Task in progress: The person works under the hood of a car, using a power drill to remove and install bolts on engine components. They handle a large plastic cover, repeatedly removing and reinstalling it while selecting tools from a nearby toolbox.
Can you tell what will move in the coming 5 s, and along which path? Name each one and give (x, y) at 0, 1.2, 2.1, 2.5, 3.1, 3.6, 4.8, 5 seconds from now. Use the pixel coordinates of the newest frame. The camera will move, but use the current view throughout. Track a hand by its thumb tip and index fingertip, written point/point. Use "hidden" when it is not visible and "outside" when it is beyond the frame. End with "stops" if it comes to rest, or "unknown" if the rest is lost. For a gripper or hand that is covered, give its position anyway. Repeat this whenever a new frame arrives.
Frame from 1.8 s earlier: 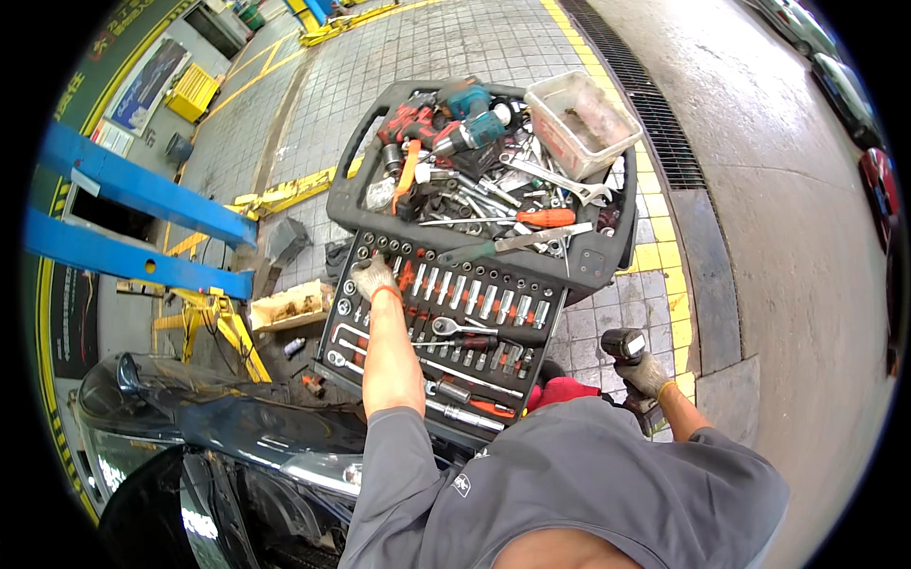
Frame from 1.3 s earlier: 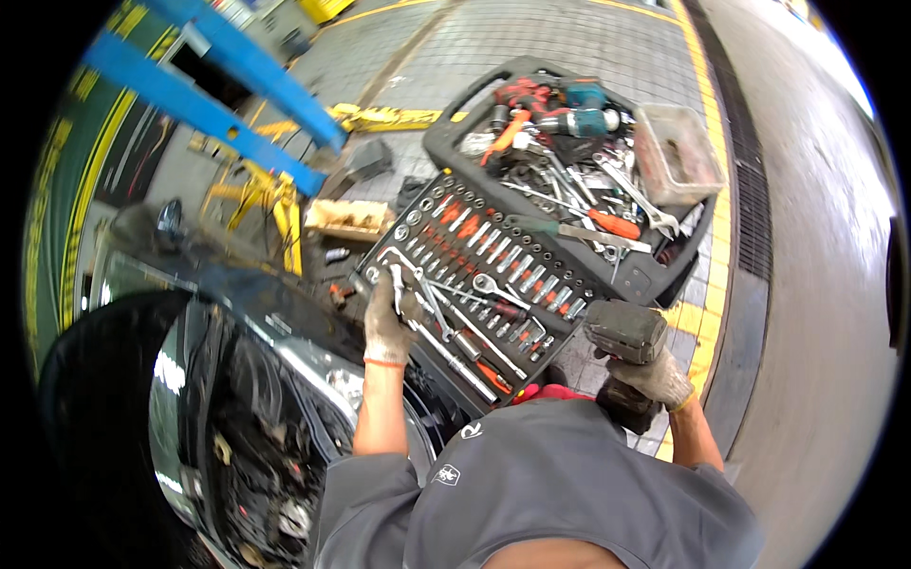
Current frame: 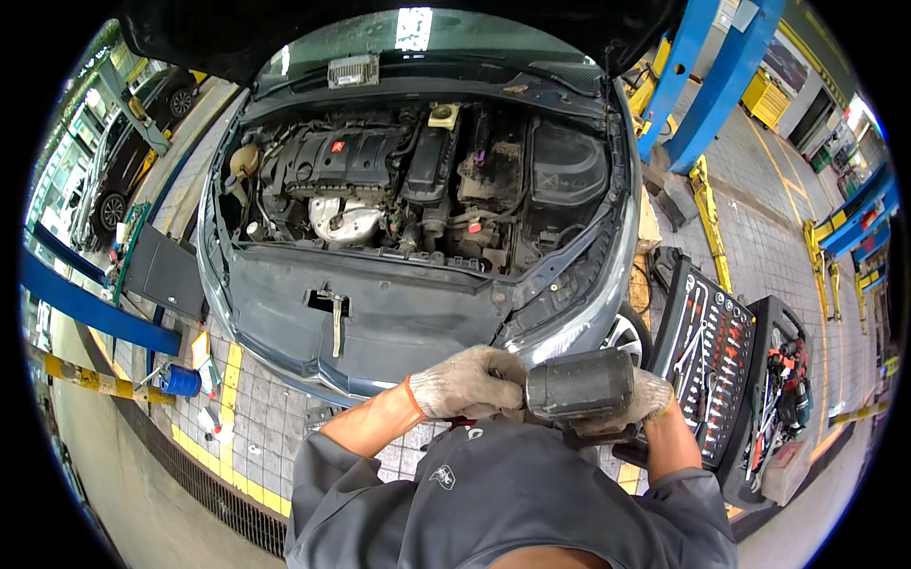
black cordless impact wrench: (581, 391) (442, 259) (486, 239) (476, 252) (461, 256) (448, 257) (622, 321) (656, 386)
chrome deep socket: hidden (417, 225) (475, 196) (446, 221) (426, 222) (419, 219) (578, 239) (628, 305)
left hand: (521, 399)/(524, 398) (346, 239)/(341, 239) (348, 237)/(341, 237) (350, 237)/(342, 236) (350, 235)/(343, 235) (351, 237)/(343, 238) (338, 220)/(337, 220) (431, 236)/(437, 239)
right hand: (587, 437)/(567, 393) (454, 215)/(439, 228) (501, 196)/(483, 206) (488, 220)/(473, 228) (468, 220)/(455, 230) (461, 217)/(446, 231) (644, 279)/(617, 284) (666, 358)/(649, 356)

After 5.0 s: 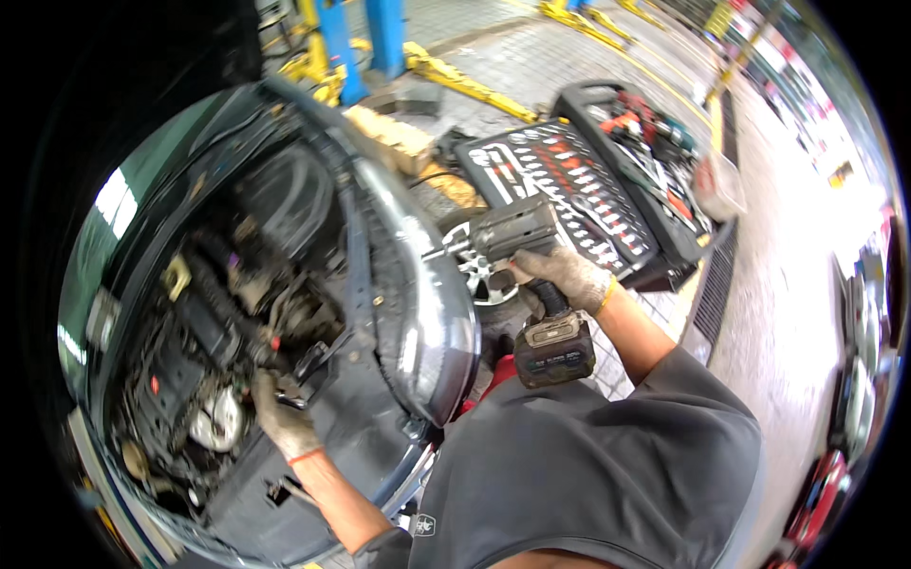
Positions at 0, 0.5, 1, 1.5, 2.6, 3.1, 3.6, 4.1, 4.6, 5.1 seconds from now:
black cordless impact wrench: (532, 282) (648, 291) (652, 315) (669, 293) (665, 312) (663, 309) (669, 309) (666, 313) (665, 273) (581, 184)
chrome deep socket: (436, 253) (515, 252) (575, 253) (618, 253) hidden hidden (528, 152) hidden hidden hidden
left hand: (260, 378)/(267, 373) (495, 219)/(503, 235) (524, 152)/(520, 156) (613, 234)/(614, 226) (535, 149)/(521, 146) (546, 168)/(535, 162) (528, 151)/(524, 143) (533, 159)/(540, 147) (540, 154)/(536, 143) (466, 282)/(458, 268)
right hand: (515, 255)/(500, 265) (620, 305)/(613, 296) (639, 321)/(633, 313) (656, 306)/(649, 289) (655, 320)/(649, 305) (653, 317)/(647, 305) (658, 315)/(651, 302) (656, 320)/(650, 307) (653, 291)/(653, 264) (570, 205)/(585, 167)

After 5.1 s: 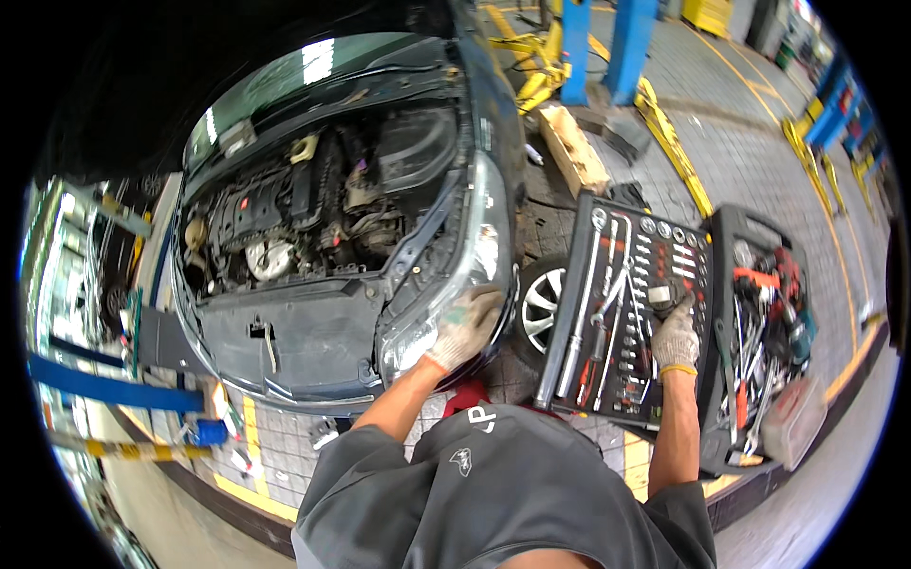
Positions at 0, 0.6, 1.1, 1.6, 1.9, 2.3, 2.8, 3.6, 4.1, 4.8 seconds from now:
black cordless impact wrench: (669, 310) (653, 326) (632, 271) stops
silver finned engine control unit: (236, 137) (236, 137) (236, 137) (236, 137) (236, 137) (245, 140) (229, 151) (314, 187) (350, 179) (364, 167)
left hand: (497, 312)/(501, 297) (369, 277)/(367, 267) (394, 281)/(388, 282) (374, 268)/(370, 267) (283, 210)/(279, 208) (237, 146)/(233, 125) (220, 155)/(221, 142) (310, 188)/(302, 195) (324, 180)/(338, 183) (382, 179)/(373, 175)
right hand: (656, 323)/(697, 298) (649, 326)/(694, 295) (627, 255)/(649, 226) (471, 190)/(469, 166) (459, 194)/(459, 174) (463, 202)/(461, 184) (460, 205)/(459, 186) (328, 204)/(337, 188) (355, 166)/(374, 164) (374, 146)/(382, 149)

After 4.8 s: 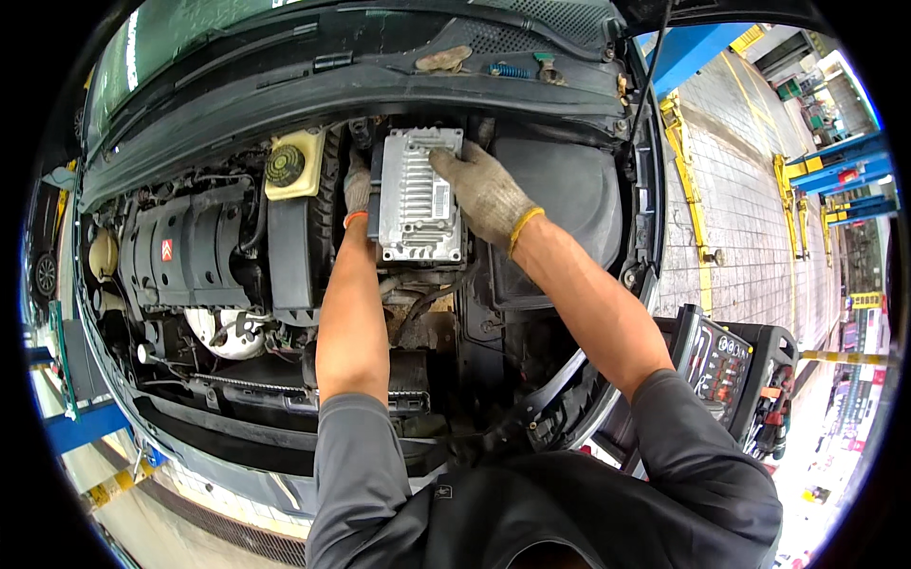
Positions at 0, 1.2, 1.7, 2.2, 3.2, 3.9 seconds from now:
silver finned engine control unit: (421, 196) (436, 171) (435, 166) (434, 160) (424, 159) (418, 178)
left hand: (393, 161)/(376, 147) (365, 152)/(369, 162) (368, 152)/(376, 162) (381, 149)/(371, 155) (344, 150)/(362, 144) (351, 174)/(371, 156)
right hand: (441, 153)/(442, 150) (453, 137)/(468, 132) (454, 131)/(472, 123) (437, 126)/(474, 132) (418, 121)/(448, 140) (393, 144)/(411, 107)

